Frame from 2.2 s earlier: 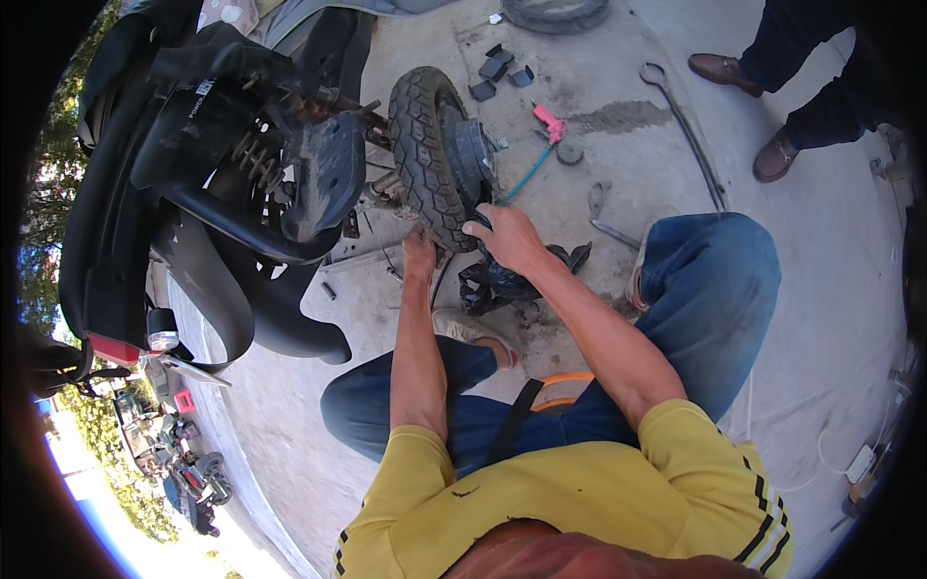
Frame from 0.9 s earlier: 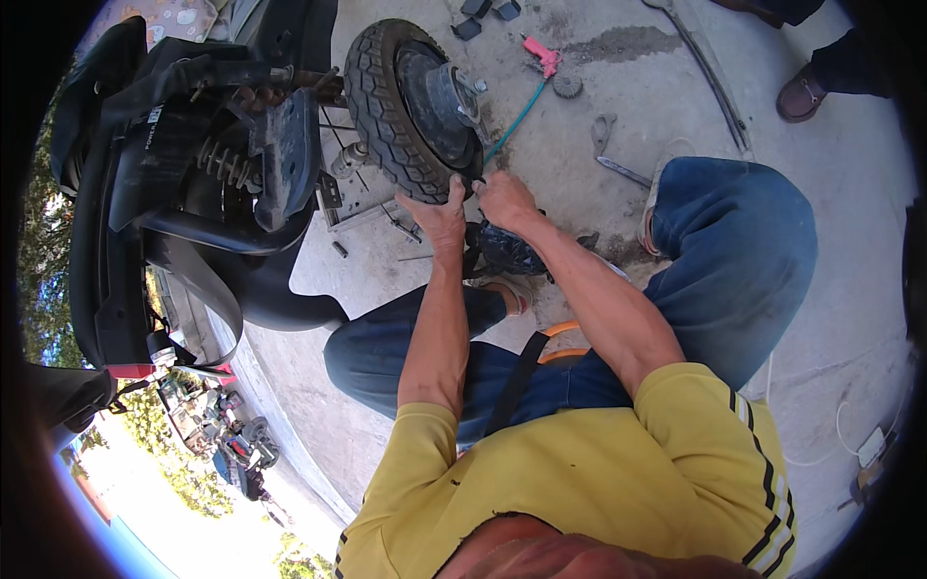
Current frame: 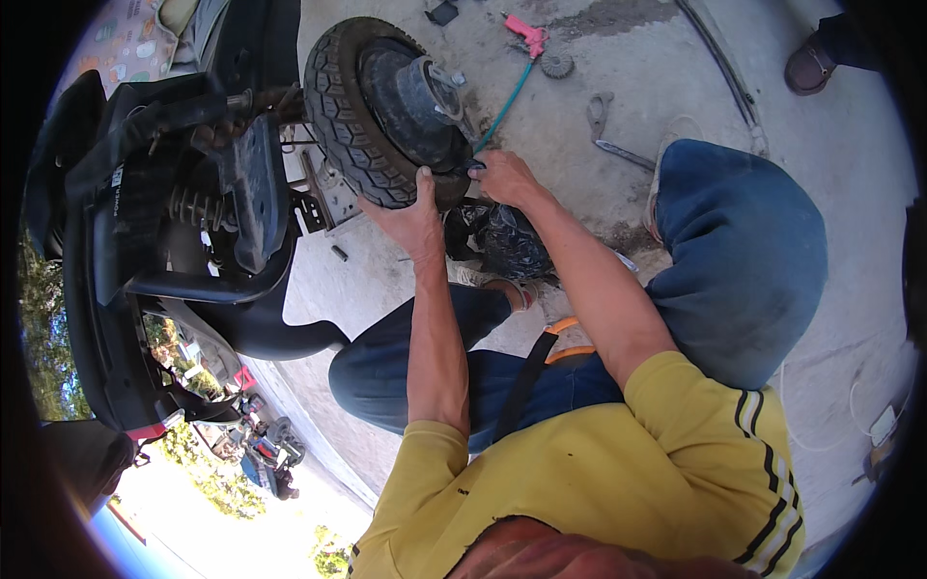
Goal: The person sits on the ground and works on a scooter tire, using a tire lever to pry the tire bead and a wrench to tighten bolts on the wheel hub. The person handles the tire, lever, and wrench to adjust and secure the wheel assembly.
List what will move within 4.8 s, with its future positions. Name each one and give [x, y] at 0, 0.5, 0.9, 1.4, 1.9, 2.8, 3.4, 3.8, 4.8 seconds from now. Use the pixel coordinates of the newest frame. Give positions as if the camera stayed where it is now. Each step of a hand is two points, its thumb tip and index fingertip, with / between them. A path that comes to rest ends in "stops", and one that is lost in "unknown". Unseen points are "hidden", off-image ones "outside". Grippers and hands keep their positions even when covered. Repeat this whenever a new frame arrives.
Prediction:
black plastic bag: [511, 242] [509, 245] [526, 257] [555, 236] [548, 237] [550, 219] [557, 199] [532, 223] [552, 194]
left hand: [426, 169]/[362, 183] [409, 158]/[353, 161] [411, 146]/[329, 157] [388, 127]/[337, 133] [383, 120]/[314, 131] [376, 109]/[309, 110] [457, 189]/[387, 198] [442, 176]/[377, 185] [410, 171]/[365, 179]
right hand: [467, 176]/[476, 173] [476, 183]/[485, 202] [470, 189]/[485, 187] [459, 192]/[470, 191] [464, 178]/[478, 172] [447, 178]/[455, 177] [446, 165]/[441, 150] [437, 168]/[436, 161] [453, 188]/[452, 180]

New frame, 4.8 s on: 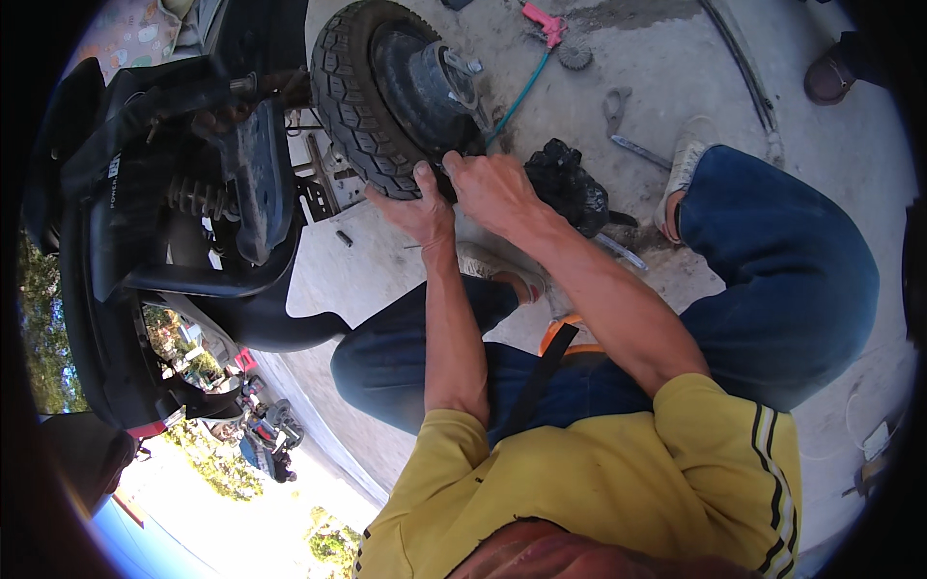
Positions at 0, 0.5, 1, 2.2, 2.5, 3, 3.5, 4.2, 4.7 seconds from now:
scooter wheel with black tire: [397, 98] [396, 99] [411, 97] [401, 98] [405, 97] [416, 85] [412, 106] [407, 110] [394, 95]
orange plastic stool: [572, 337] [572, 337] [572, 337] [572, 337] [572, 337] [572, 337] [572, 337] [611, 322] [610, 320]
left hand: [420, 161]/[373, 167] [431, 178]/[386, 180] [382, 176]/[401, 157] [385, 165]/[398, 159] [383, 156]/[399, 155] [389, 168]/[401, 162] [480, 165]/[432, 162] [464, 169]/[416, 184] [423, 168]/[351, 177]
right hand: [463, 179]/[463, 171] [465, 170]/[472, 157] [468, 176]/[472, 145] [407, 164]/[397, 170] [403, 165]/[395, 173] [403, 186]/[404, 203] [581, 252]/[599, 243] [606, 331]/[626, 318] [439, 154]/[447, 146]

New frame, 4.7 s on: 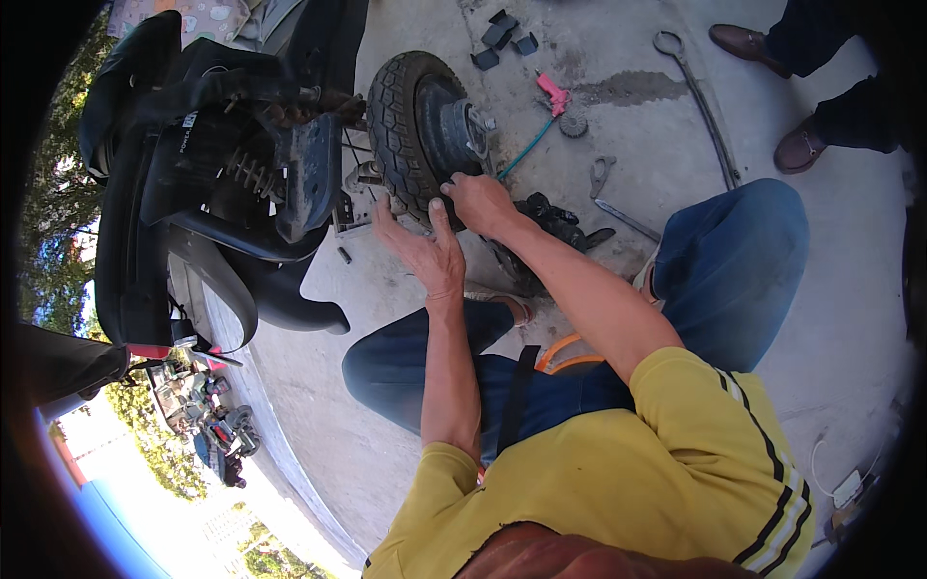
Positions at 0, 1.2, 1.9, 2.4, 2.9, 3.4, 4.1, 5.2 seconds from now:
black plastic bag: [543, 236] [535, 236] [529, 247] [535, 246] [531, 263] [537, 263] [545, 246] [555, 260]
left hand: [437, 198]/[379, 194] [414, 147]/[350, 142] [410, 143]/[350, 134] [420, 155]/[349, 153] [419, 159]/[355, 148] [418, 158]/[355, 149] [420, 152]/[354, 147] [409, 140]/[350, 129]
right hand: [448, 192]/[455, 187] [455, 210]/[453, 206] [442, 208]/[450, 215] [449, 199]/[458, 203] [446, 204]/[450, 217] [472, 213]/[479, 195] [448, 204]/[453, 202] [471, 227]/[481, 235]

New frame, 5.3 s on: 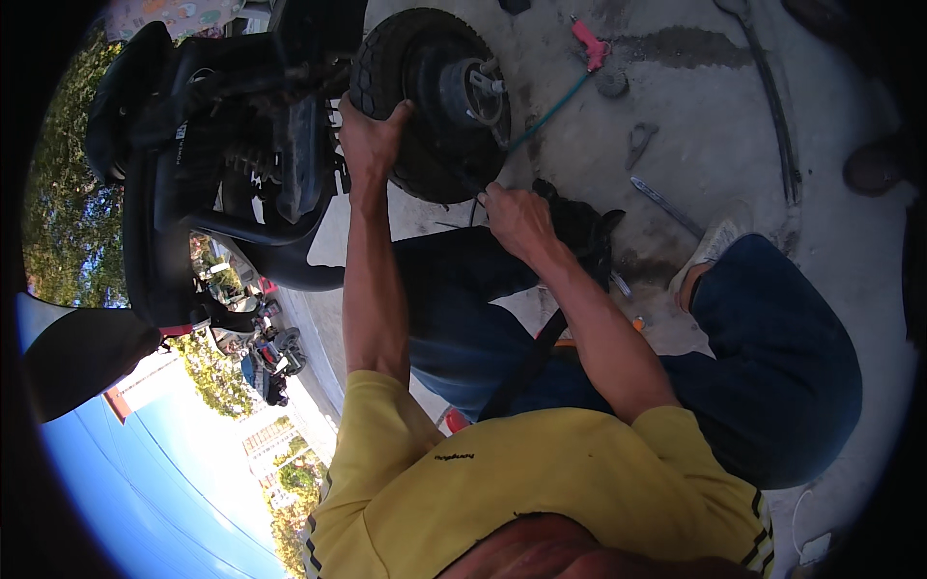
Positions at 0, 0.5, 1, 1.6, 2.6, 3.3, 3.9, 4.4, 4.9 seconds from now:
black plastic bag: [578, 232] [575, 218] [565, 215] [574, 212] [589, 217] [599, 207] [610, 207] [608, 219] [611, 196]
left hand: [408, 103]/[348, 93] [432, 151]/[375, 157] [408, 107]/[358, 118] [407, 102]/[354, 111] [405, 91]/[355, 96] [405, 92]/[356, 94] [411, 126]/[345, 126] [408, 109]/[348, 108] [409, 108]/[348, 107]
right hand: [484, 198]/[496, 198] [464, 180]/[474, 174] [443, 165]/[456, 170] [461, 165]/[471, 145] [476, 193]/[486, 192] [474, 185]/[476, 184] [465, 172]/[467, 161] [498, 195]/[499, 188] [441, 155]/[450, 151]

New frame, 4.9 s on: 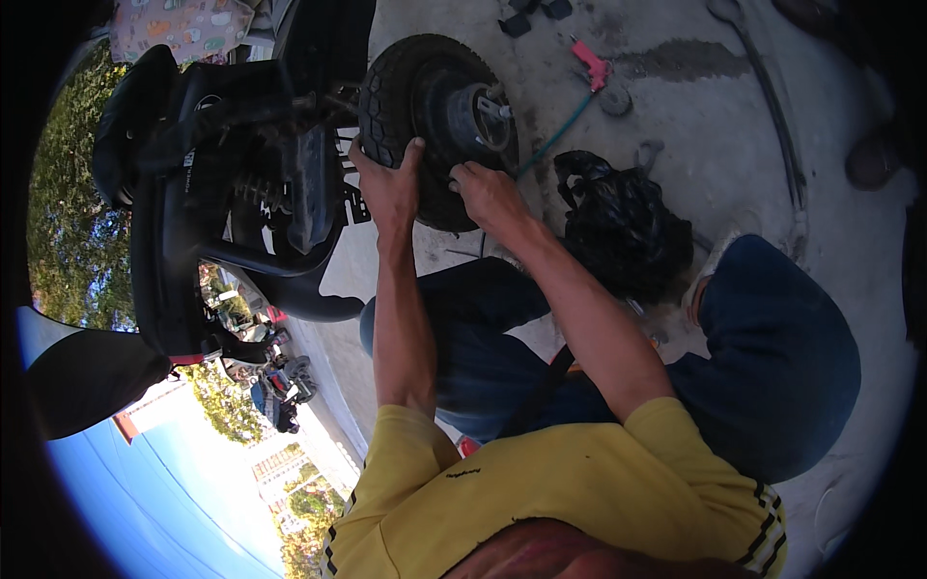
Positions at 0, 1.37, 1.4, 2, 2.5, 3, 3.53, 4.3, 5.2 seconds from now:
left hand: [419, 138]/[357, 137] [421, 145]/[362, 135] [420, 146]/[362, 135] [424, 143]/[361, 136] [419, 145]/[357, 137] [423, 151]/[360, 145] [423, 154]/[360, 147] stops
right hand: [452, 185]/[460, 180] [459, 177]/[461, 179] [458, 178]/[461, 178] [496, 208]/[503, 206] [518, 236]/[517, 233] [483, 204]/[488, 177] [477, 219]/[482, 187] [492, 196]/[485, 192] [460, 195]/[470, 197]

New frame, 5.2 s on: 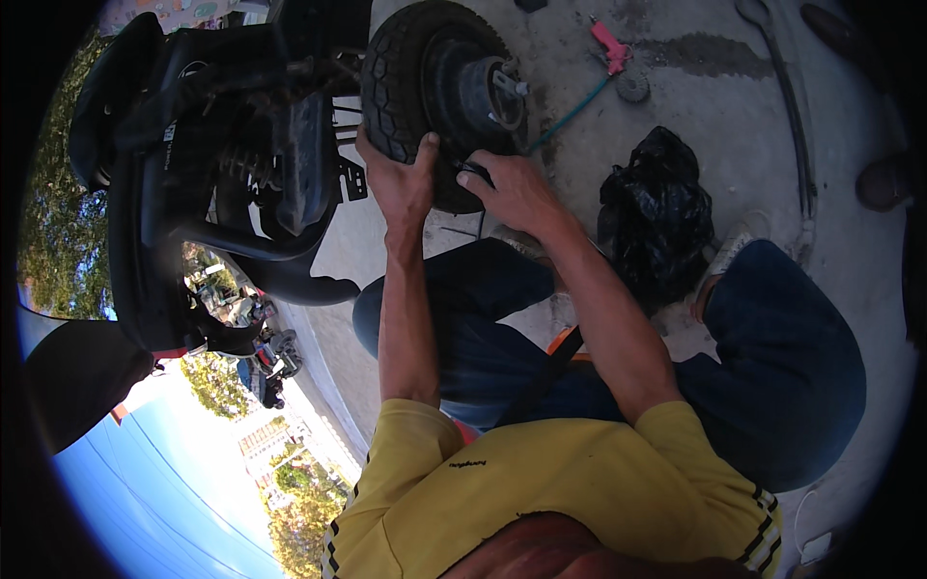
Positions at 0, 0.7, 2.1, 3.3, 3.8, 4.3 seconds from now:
left hand: [432, 135]/[364, 122] [432, 140]/[365, 126] [433, 158]/[371, 148] [435, 145]/[384, 141] [435, 152]/[387, 143] [442, 155]/[387, 145]
right hand: [467, 174]/[477, 177] [462, 162]/[469, 165] [456, 155]/[464, 166] [462, 177]/[472, 173] [461, 165]/[469, 174] [455, 116]/[450, 125]

